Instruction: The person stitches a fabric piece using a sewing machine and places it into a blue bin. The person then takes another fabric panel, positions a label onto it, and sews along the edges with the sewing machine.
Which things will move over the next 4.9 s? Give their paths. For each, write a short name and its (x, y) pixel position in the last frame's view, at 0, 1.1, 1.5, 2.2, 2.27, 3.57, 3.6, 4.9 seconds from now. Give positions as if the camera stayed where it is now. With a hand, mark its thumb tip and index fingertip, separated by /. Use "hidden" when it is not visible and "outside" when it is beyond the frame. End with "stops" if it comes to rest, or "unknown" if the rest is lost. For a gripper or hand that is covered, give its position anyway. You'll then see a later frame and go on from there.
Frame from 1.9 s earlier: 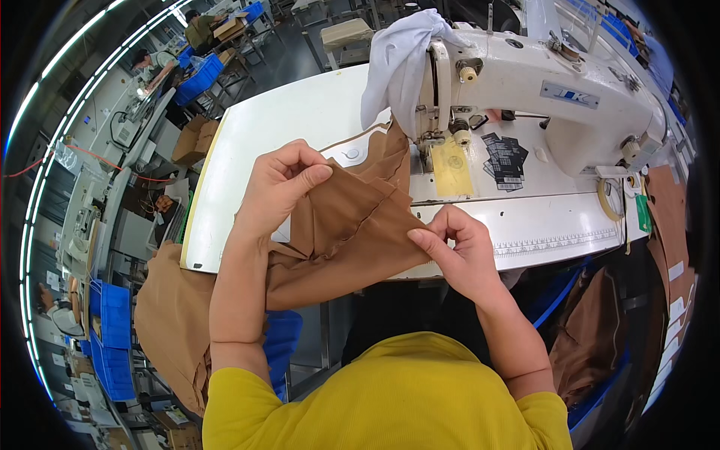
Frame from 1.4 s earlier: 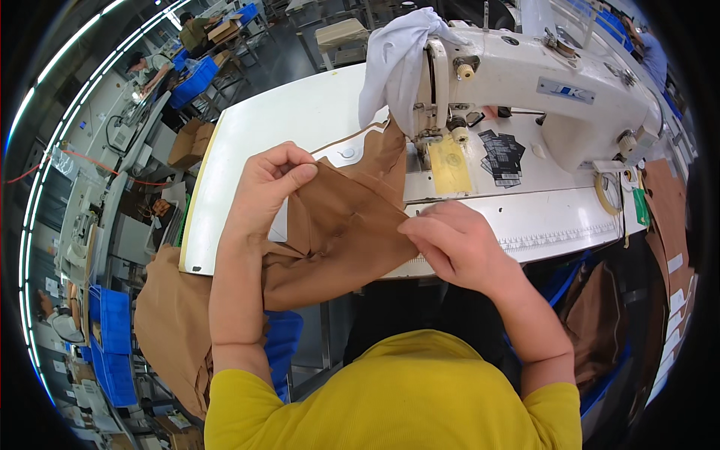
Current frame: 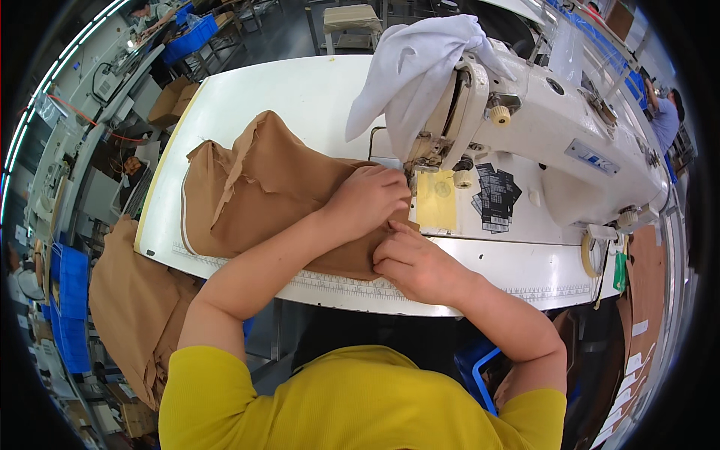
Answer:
brown sewn fabric piece with white trim: (287, 202) (281, 191) (287, 171) (302, 162) (304, 161) (306, 174) stops
left hand: (400, 209)/(403, 194) (425, 263)/(441, 212) (307, 159)/(332, 143) (396, 276)/(401, 236) (391, 275)/(398, 239) (388, 241)/(401, 227) (389, 242)/(401, 229) (394, 246)/(400, 241)
right hand: (389, 275)/(385, 272) (420, 241)/(412, 233) (416, 228)/(415, 225) (400, 258)/(399, 254) (400, 264)/(399, 259) (433, 235)/(412, 206) (435, 232)/(416, 210) (431, 225)/(430, 220)

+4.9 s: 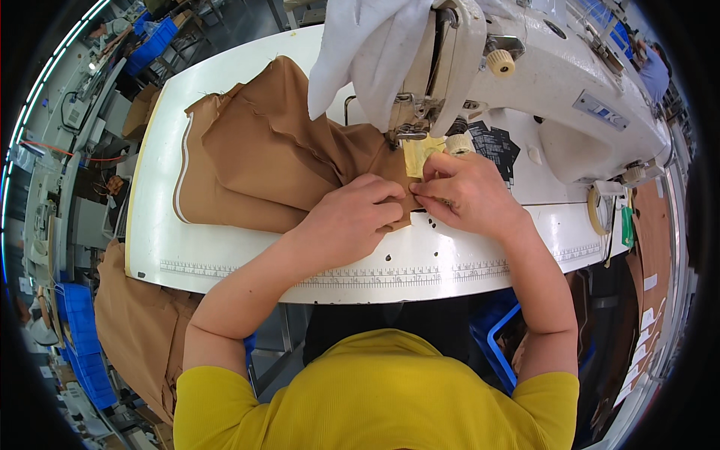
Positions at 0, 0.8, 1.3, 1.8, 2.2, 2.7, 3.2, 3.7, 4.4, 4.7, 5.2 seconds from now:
brown sewn fabric piece with white trim: (276, 157) (275, 156) (277, 157) (278, 155) (275, 155) (276, 153) (277, 157) (278, 155) (271, 144) stops
left hand: (386, 226)/(392, 219) (379, 230)/(401, 209) (379, 231)/(402, 208) (381, 231)/(404, 210) (383, 230)/(403, 209) (388, 223)/(405, 204) (387, 230)/(404, 215) (395, 217)/(406, 202) (387, 191)/(402, 173) (382, 183)/(398, 165) (390, 182)/(399, 169)
right hand: (423, 197)/(423, 192) (407, 186)/(404, 160) (414, 184)/(416, 153) (410, 185)/(409, 159) (409, 184)/(411, 159) (466, 120)/(473, 117) (467, 116)/(475, 123) (413, 189)/(411, 173) (416, 175)/(413, 161) (413, 169)/(407, 153) (419, 166)/(414, 148)

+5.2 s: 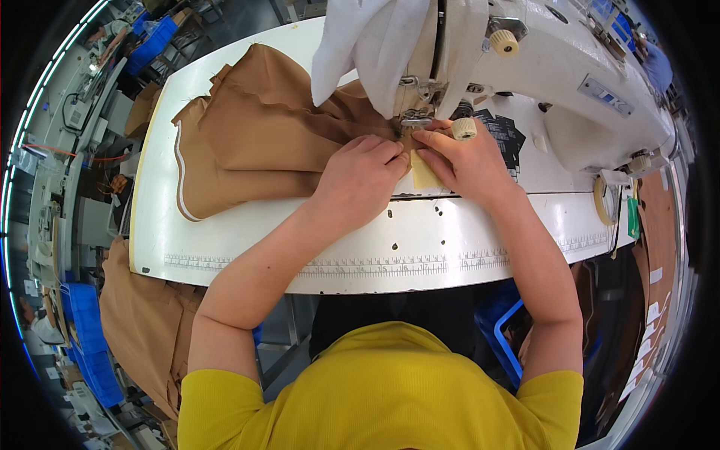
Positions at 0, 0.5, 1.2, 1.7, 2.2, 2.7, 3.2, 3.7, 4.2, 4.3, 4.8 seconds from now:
brown sewn fabric piece with white trim: (270, 133) (266, 130) (270, 127) (272, 131) (276, 132) (275, 131) (265, 127) (259, 127) stops
left hand: (395, 171)/(403, 157) (397, 173)/(398, 168) (381, 171)/(374, 159) (386, 192)/(385, 175) (382, 189)/(395, 181) (379, 194)/(400, 182) (379, 176)/(399, 160) (384, 164)/(392, 145) (389, 162)/(393, 142) stops
right hand: (424, 154)/(418, 136) (417, 173)/(410, 157) (409, 171)/(410, 166) (407, 175)/(411, 170) (427, 180)/(428, 177) (428, 186)/(417, 178) (423, 173)/(416, 159) (413, 160)/(413, 142) (454, 123)/(459, 117) (467, 109)/(466, 109) (464, 109)/(468, 118)

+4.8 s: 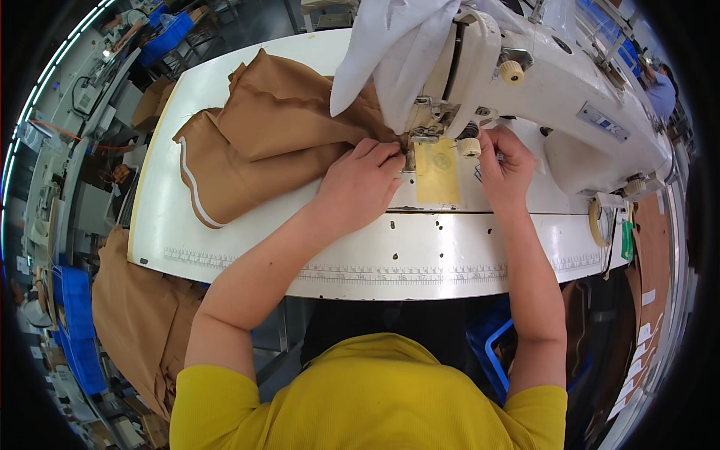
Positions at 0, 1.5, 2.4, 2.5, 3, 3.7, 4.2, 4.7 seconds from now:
brown sewn fabric piece with white trim: (272, 129) (276, 240) (482, 353) (568, 344) (558, 366) (597, 397) (604, 379) (557, 363)
left hand: (396, 182)/(400, 159) (200, 218)/(200, 204) (432, 315)/(440, 290) (550, 343)/(541, 335) (461, 346)/(471, 342) (464, 392)/(492, 365) (583, 349)/(589, 350) (463, 351)/(468, 348)
right hand: (471, 131)/(473, 139) (302, 235)/(305, 230) (526, 360)/(526, 347) (599, 356)/(600, 344) (505, 369)/(507, 367) (606, 397)/(606, 385) (603, 418)/(614, 402) (495, 377)/(490, 382)

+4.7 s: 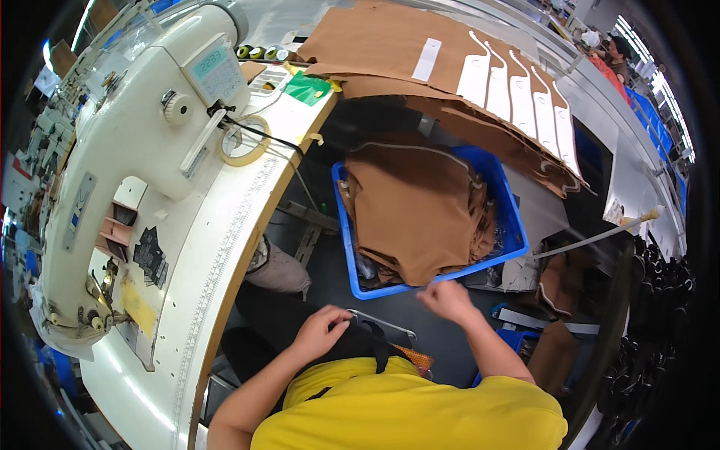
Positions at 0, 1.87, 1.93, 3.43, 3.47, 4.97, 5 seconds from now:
brown fabric panel with white logo patch: (394, 47) (394, 47) (394, 47) (283, 156) (241, 225) (173, 399) (171, 401)
left hand: (346, 326)/(349, 319) (342, 338)/(340, 333) (342, 338)/(340, 333) (350, 381)/(238, 369) (329, 389)/(206, 391) (145, 344)/(139, 338) (140, 340)/(135, 336)
right hand: (416, 290)/(423, 295) (503, 110)/(500, 99) (499, 119)/(495, 108) (482, 112)/(497, 72) (434, 228)/(466, 161) (150, 233)/(153, 230) (154, 219)/(156, 214)

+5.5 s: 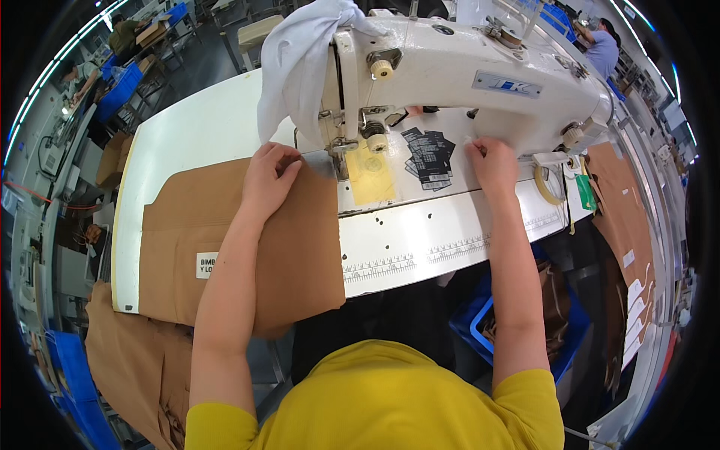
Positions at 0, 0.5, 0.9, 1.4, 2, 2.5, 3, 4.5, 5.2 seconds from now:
bunch of black printed labels: hidden hidden hidden (321, 196) (320, 199) (325, 203) (333, 200) (329, 189) (333, 243)
left hand: (296, 164)/(296, 156) (295, 163)/(295, 159) (309, 161)/(311, 161) (334, 187)/(351, 177) (328, 172)/(351, 176) (316, 159)/(354, 170) (342, 213)/(349, 161) (310, 195)/(308, 190) (328, 221)/(332, 189)
right hand: (468, 147)/(474, 141) (435, 118)/(442, 106) (440, 120)/(444, 109) (388, 186)/(393, 170) (432, 172)/(431, 159) (341, 210)/(340, 194) (348, 186)/(344, 181) (354, 192)/(355, 184) (354, 233)/(348, 227)

